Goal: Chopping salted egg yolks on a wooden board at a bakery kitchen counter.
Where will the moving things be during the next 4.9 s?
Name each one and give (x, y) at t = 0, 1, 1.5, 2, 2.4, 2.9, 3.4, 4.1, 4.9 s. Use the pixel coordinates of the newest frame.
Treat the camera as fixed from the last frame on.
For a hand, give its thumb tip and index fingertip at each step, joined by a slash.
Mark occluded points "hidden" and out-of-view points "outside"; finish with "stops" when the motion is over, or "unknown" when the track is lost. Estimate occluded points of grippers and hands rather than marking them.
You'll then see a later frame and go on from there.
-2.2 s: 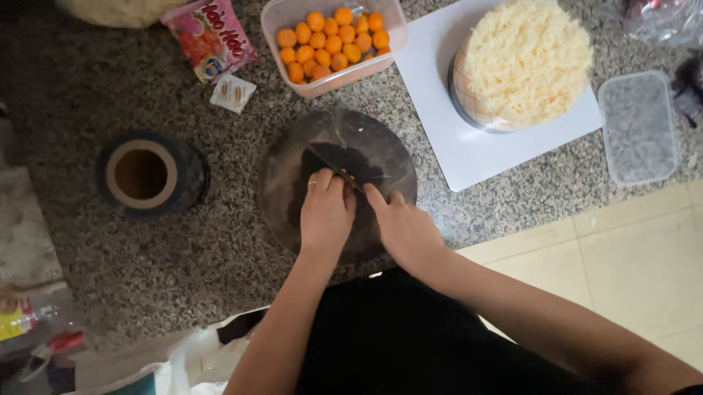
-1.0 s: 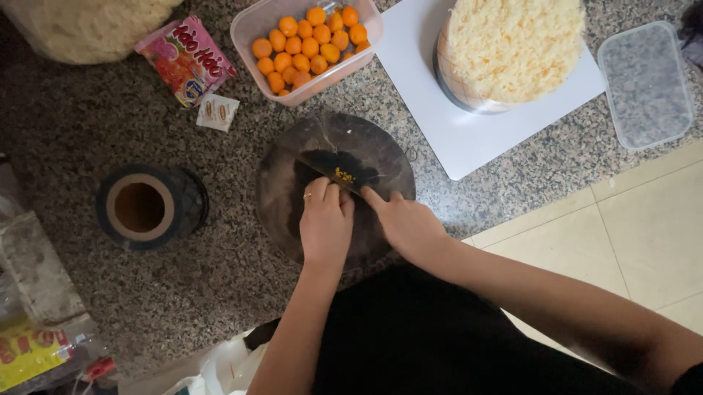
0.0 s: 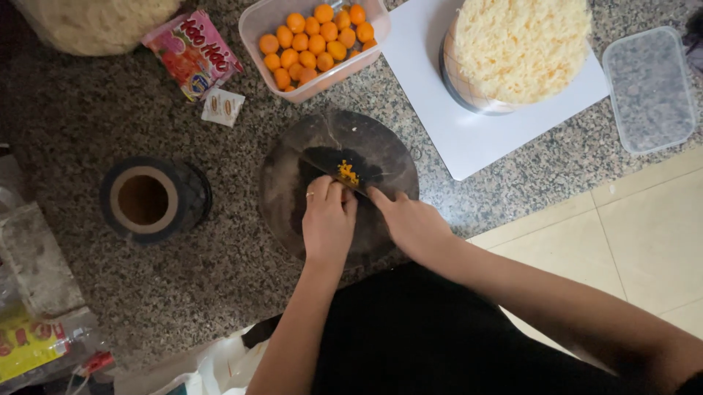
right hand: (397, 214)/(375, 192) (398, 214)/(378, 192) (396, 216)/(378, 197) (394, 219)/(380, 199) (394, 219)/(380, 200) (397, 214)/(381, 198) (401, 220)/(392, 207) (392, 210)/(384, 205) (396, 212)/(377, 193)

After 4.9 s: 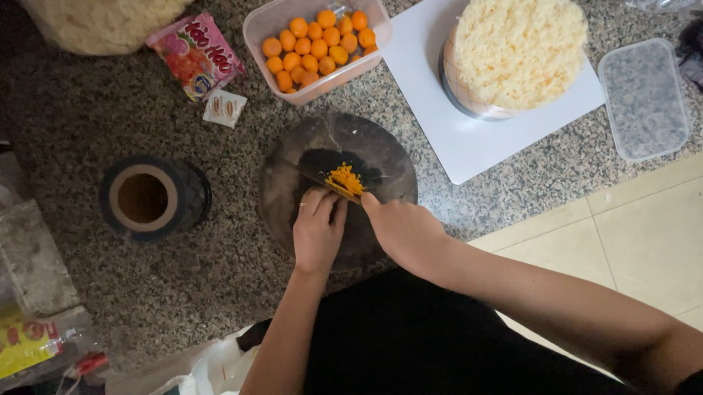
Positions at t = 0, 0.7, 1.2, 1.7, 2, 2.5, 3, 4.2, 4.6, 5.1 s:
right hand: (391, 216)/(373, 196) (394, 221)/(383, 210) (386, 213)/(369, 197) (390, 215)/(373, 201) (389, 215)/(379, 205) (382, 213)/(370, 195) (394, 220)/(380, 206) (384, 213)/(373, 199) (387, 216)/(372, 198) (382, 216)/(375, 204)

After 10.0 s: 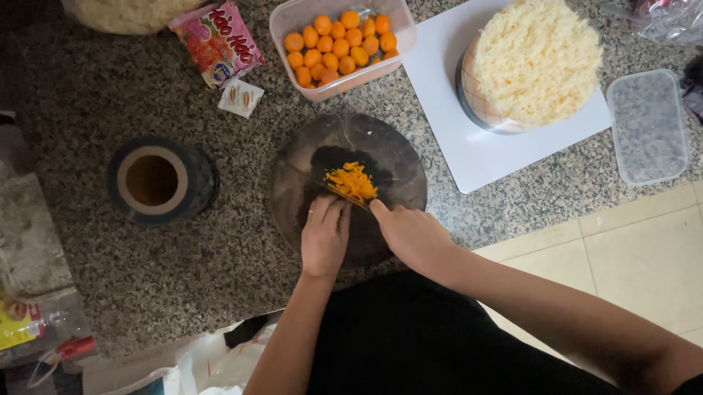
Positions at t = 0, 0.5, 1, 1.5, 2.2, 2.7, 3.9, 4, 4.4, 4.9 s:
large knife with wooden handle: (358, 202) (359, 200) (358, 198) (358, 198) (358, 197) (361, 198) (360, 195) (361, 194) (362, 198) (388, 173)
left hand: (347, 204)/(346, 205) (348, 201)/(346, 204) (350, 201)/(348, 203) (350, 200)/(348, 204) (350, 200)/(347, 203) (349, 200)/(346, 199) (345, 200)/(344, 200) (346, 201)/(344, 200) (343, 202)/(342, 202) (333, 201)/(337, 196)
right hand: (390, 222)/(383, 214) (391, 221)/(384, 214) (385, 217)/(381, 207) (383, 220)/(377, 204) (385, 217)/(374, 193) (386, 220)/(383, 207) (382, 216)/(379, 201) (385, 216)/(381, 204) (385, 219)/(383, 209) (393, 208)/(403, 199)

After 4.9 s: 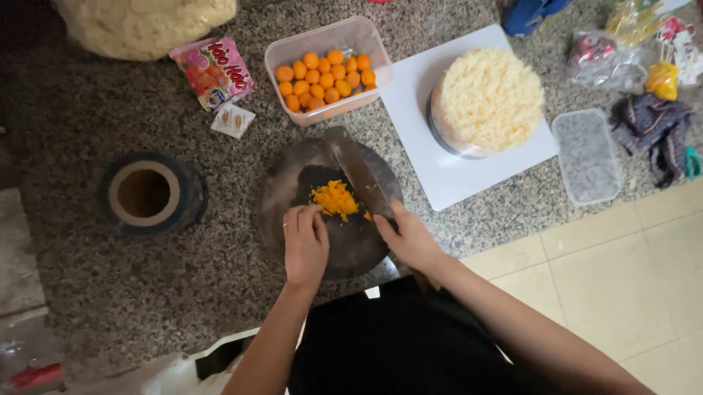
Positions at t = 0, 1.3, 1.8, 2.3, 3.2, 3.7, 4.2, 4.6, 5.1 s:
large knife with wooden handle: (369, 189) (377, 191) (377, 196) (377, 188) (381, 183) (379, 178) (382, 176) (379, 177) (376, 186)
left hand: (318, 215)/(322, 210) (324, 213)/(318, 200) (326, 218)/(319, 205) (323, 211)/(319, 199) (310, 81)/(319, 66) (332, 52)/(327, 59) (370, 66)/(348, 55) (363, 71)/(345, 56) (349, 114)/(325, 93)
right hand: (374, 221)/(384, 214) (369, 212)/(383, 222) (367, 212)/(381, 222) (370, 204)/(379, 213) (370, 196)/(379, 198) (366, 192)/(375, 198) (370, 189)/(381, 197) (368, 189)/(375, 194) (367, 191)/(372, 198)

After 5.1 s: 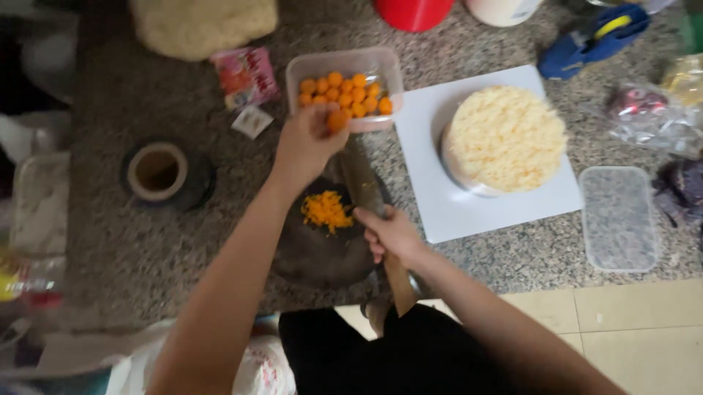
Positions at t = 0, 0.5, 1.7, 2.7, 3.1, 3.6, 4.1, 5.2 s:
large knife with wooden handle: (370, 208) (345, 255) (336, 246) (343, 245) (344, 246) (334, 246) (338, 228) (322, 232)
round orange salted egg yolk: (336, 121) (279, 278) hidden hidden hidden (310, 242) (307, 232) (309, 216)
left hand: (349, 134)/(333, 111) (283, 289)/(275, 271) (311, 185)/(290, 162) (337, 191)/(304, 164) (335, 191)/(304, 164) (281, 243)/(252, 228) (320, 239)/(301, 222) (296, 237)/(304, 241)
right hand: (360, 212)/(366, 220) (362, 274)/(364, 269) (346, 274)/(344, 248) (342, 272)/(340, 250) (343, 273)/(340, 249) (352, 269)/(343, 247) (349, 257)/(352, 247) (353, 264)/(341, 239)

